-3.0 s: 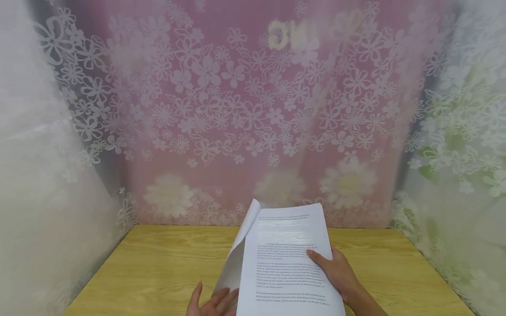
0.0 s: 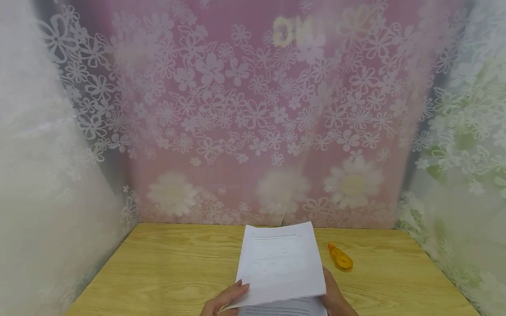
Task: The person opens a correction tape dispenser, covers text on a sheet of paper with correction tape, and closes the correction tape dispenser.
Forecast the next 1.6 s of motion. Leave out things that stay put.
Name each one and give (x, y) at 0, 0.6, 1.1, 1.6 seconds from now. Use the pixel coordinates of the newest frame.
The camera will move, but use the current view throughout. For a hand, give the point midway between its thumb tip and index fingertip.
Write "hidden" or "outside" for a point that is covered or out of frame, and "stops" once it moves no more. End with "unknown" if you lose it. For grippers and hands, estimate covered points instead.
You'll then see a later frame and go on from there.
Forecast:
stapled white paper document: (281, 268) (276, 271) (273, 274) (270, 274)

